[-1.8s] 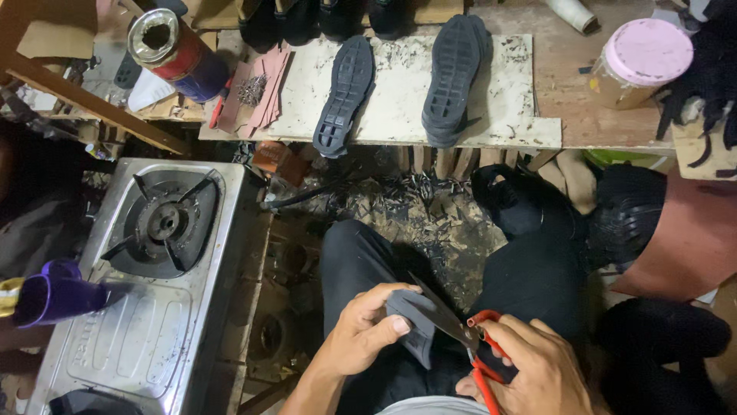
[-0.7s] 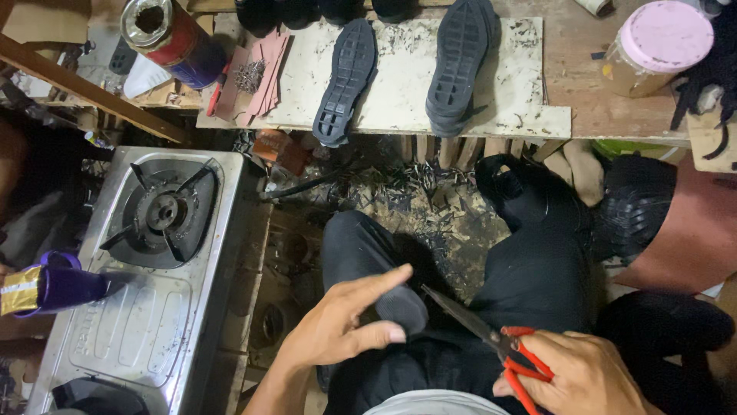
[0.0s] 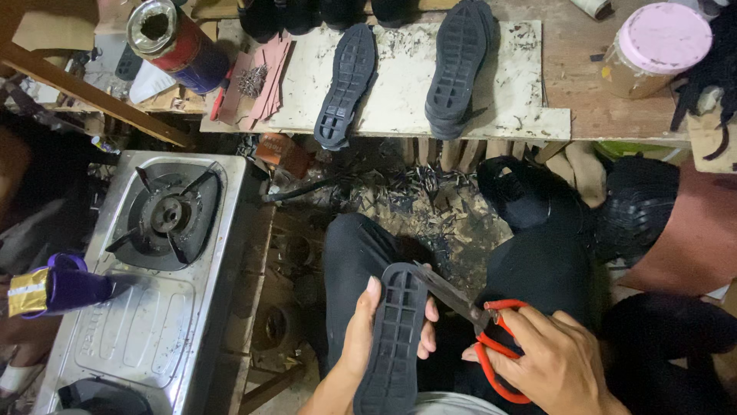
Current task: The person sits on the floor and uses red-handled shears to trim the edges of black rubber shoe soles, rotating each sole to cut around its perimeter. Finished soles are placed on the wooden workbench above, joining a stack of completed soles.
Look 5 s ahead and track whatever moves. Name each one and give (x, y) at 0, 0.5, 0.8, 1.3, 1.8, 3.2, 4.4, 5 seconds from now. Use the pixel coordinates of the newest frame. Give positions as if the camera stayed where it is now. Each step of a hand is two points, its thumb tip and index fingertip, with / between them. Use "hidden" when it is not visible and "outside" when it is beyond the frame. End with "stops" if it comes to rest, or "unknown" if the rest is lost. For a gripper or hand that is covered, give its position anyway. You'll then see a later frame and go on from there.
red-handled shears: (480, 319) (498, 329) (527, 335) (515, 329) (516, 324) (480, 350) (477, 359) (478, 367)
black rubber shoe sole: (395, 340) (397, 343) (405, 292) (481, 21) (465, 52) stops
black rubber shoe sole: (346, 85) (346, 85) (346, 85) (346, 85) (346, 85) (393, 252) (386, 267) (406, 286)
left hand: (371, 274)/(430, 311) (402, 286)/(436, 272) (419, 295)/(421, 233) (494, 83)/(456, 71) (466, 91)/(448, 64) (412, 285)/(399, 245) (396, 285)/(389, 255) (412, 298)/(407, 265)
right hand: (478, 355)/(498, 304) (498, 368)/(508, 327) (512, 345)/(533, 316) (511, 344)/(527, 318) (511, 341)/(520, 319) (477, 374)/(479, 340) (481, 382)/(476, 359) (478, 392)/(473, 371)

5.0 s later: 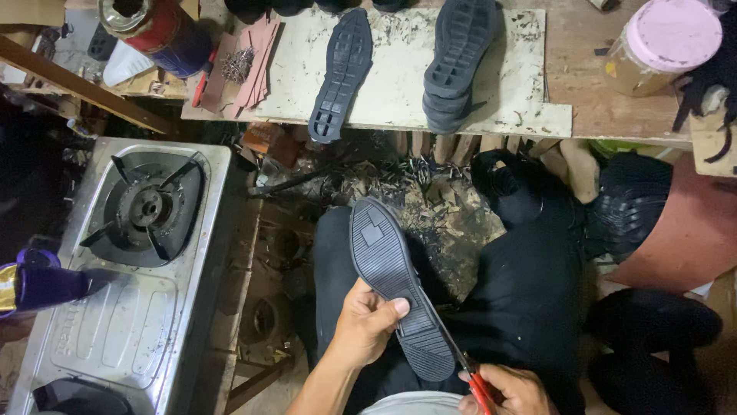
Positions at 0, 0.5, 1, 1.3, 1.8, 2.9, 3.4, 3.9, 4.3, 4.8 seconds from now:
red-handled shears: (470, 370) (465, 367) (492, 349) (475, 348) (474, 339) (480, 342) (472, 349) (481, 336) (495, 359) (494, 360)
black rubber shoe sole: (398, 288) (407, 301) (423, 298) (404, 290) (425, 315) (424, 320) (417, 312) (426, 329) (413, 336) (414, 338)
left hand: (405, 304)/(400, 268) (418, 315)/(415, 280) (424, 306)/(423, 271) (390, 286)/(390, 258) (417, 318)/(422, 289) (403, 312)/(407, 289) (399, 308)/(405, 281) (412, 325)/(420, 307) (394, 332)/(407, 319) (398, 334)/(410, 320)
right hand: (470, 396)/(465, 373) (453, 388)/(453, 365) (468, 376)/(482, 357) (461, 372)/(476, 349) (454, 378)/(476, 321) (468, 380)/(483, 339) (465, 389)/(477, 347) (467, 378)/(483, 327) (494, 407)/(504, 375) (497, 405)/(498, 356)

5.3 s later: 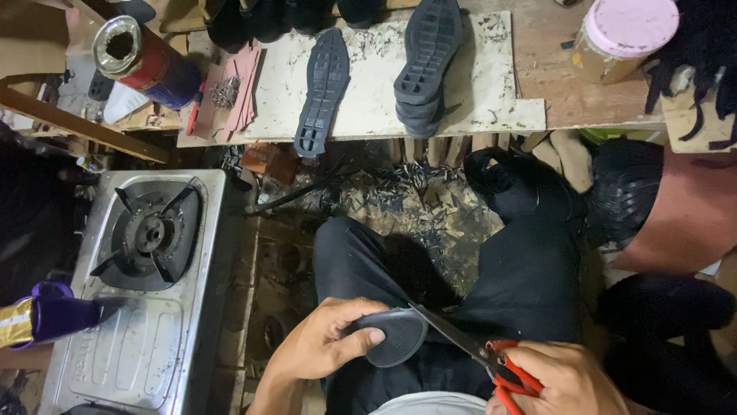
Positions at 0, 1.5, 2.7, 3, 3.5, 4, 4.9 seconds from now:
red-handled shears: (489, 360) (487, 375) (485, 376) (486, 373) (488, 376) (461, 350) (466, 350)
black rubber shoe sole: (394, 337) (385, 360) (388, 364) (391, 364) (391, 362) (426, 364) (360, 290)
left hand: (381, 335)/(394, 323) (363, 362)/(386, 346) (364, 366)/(386, 350) (367, 366)/(387, 352) (368, 363)/(390, 348) (408, 364)/(430, 341) (372, 304)/(356, 266)
right hand: (496, 404)/(496, 361) outside/(511, 380) outside/(509, 379) outside/(526, 401) outside/(530, 391) (453, 387)/(476, 376) (452, 384)/(469, 355)

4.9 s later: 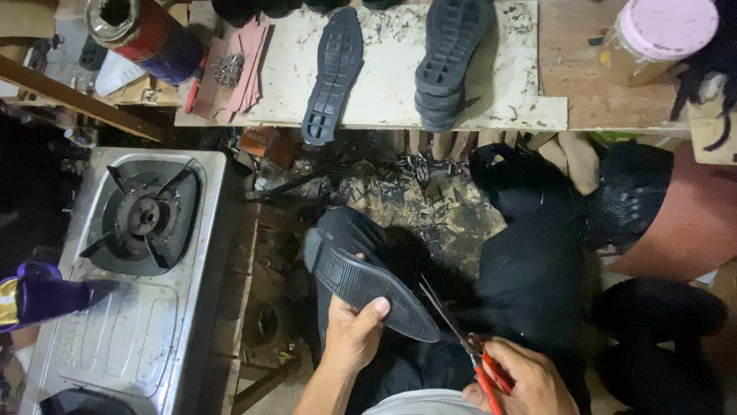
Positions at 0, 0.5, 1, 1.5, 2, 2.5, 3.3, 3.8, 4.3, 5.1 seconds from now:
red-handled shears: (474, 354) (472, 363) (471, 364) (475, 360) (475, 358) (463, 356) (455, 356) (458, 364) (454, 353) (462, 349)
black rubber shoe sole: (368, 288) (376, 294) (382, 301) (379, 299) (416, 313) (379, 296) (394, 311) (398, 307) (393, 310) (393, 312)
left hand: (382, 305)/(365, 263) (388, 311)/(372, 270) (395, 321)/(383, 278) (397, 329)/(387, 286) (424, 343)/(426, 305) (390, 308)/(378, 269) (392, 308)/(387, 276) (400, 310)/(393, 273) (371, 298)/(375, 276) (370, 304)/(375, 282)
right hand: (459, 389)/(477, 359) (463, 397)/(471, 343) (460, 401)/(468, 355) (480, 391)/(480, 364) (467, 379)/(474, 357) (458, 389)/(470, 368) (451, 384)/(459, 353) (440, 382)/(473, 382) (445, 387)/(458, 347) (460, 383)/(467, 350)

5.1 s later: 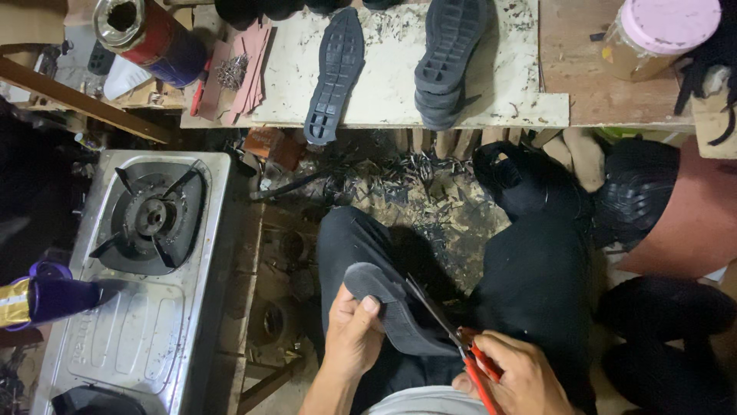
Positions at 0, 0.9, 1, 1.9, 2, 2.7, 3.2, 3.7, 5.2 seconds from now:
red-handled shears: (464, 346) (451, 351) (457, 349) (475, 355) (483, 363) (488, 373) (491, 366) (483, 333) (473, 321)
black rubber shoe sole: (394, 309) (397, 316) (398, 310) (389, 327) (388, 332) (393, 354) (394, 350) (367, 344) (406, 341)
left hand: (371, 300)/(377, 279) (381, 308)/(389, 287) (376, 308)/(386, 283) (381, 336)/(393, 298) (378, 340)/(391, 304) (390, 367)/(402, 331) (391, 368)/(402, 329) (330, 297)/(375, 252) (386, 300)/(433, 300)
right hand: (462, 379)/(469, 347) (446, 386)/(456, 344) (452, 372)/(465, 357) (474, 406)/(485, 357) (487, 402)/(499, 366) outside/(514, 386) outside/(505, 367) (471, 379)/(490, 332) (461, 355)/(474, 323)

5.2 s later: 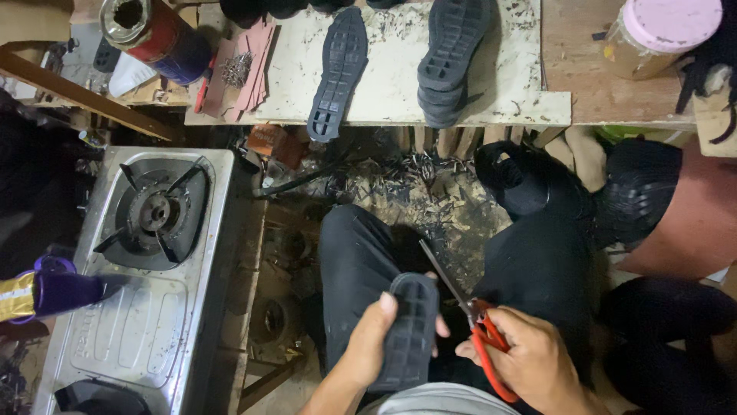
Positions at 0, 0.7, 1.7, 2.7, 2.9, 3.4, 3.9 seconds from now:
red-handled shears: (474, 316) (507, 288) (455, 314) (470, 320) (473, 329) (476, 334) (482, 320)
black rubber shoe sole: (408, 334) (419, 362) (358, 307) (365, 295) (362, 290) (370, 287) (374, 281)
left hand: (388, 293)/(435, 294) (392, 323)/(425, 306) (390, 295)/(373, 266) (388, 298)/(388, 289) (387, 297)/(382, 287) (388, 296)/(391, 288) (403, 315)/(393, 312)
right hand: (462, 349)/(475, 318) (483, 323)/(480, 320) (436, 347)/(467, 316) (463, 362)/(479, 312) (477, 365)/(486, 314) (474, 378)/(487, 328) (479, 354)/(494, 326)

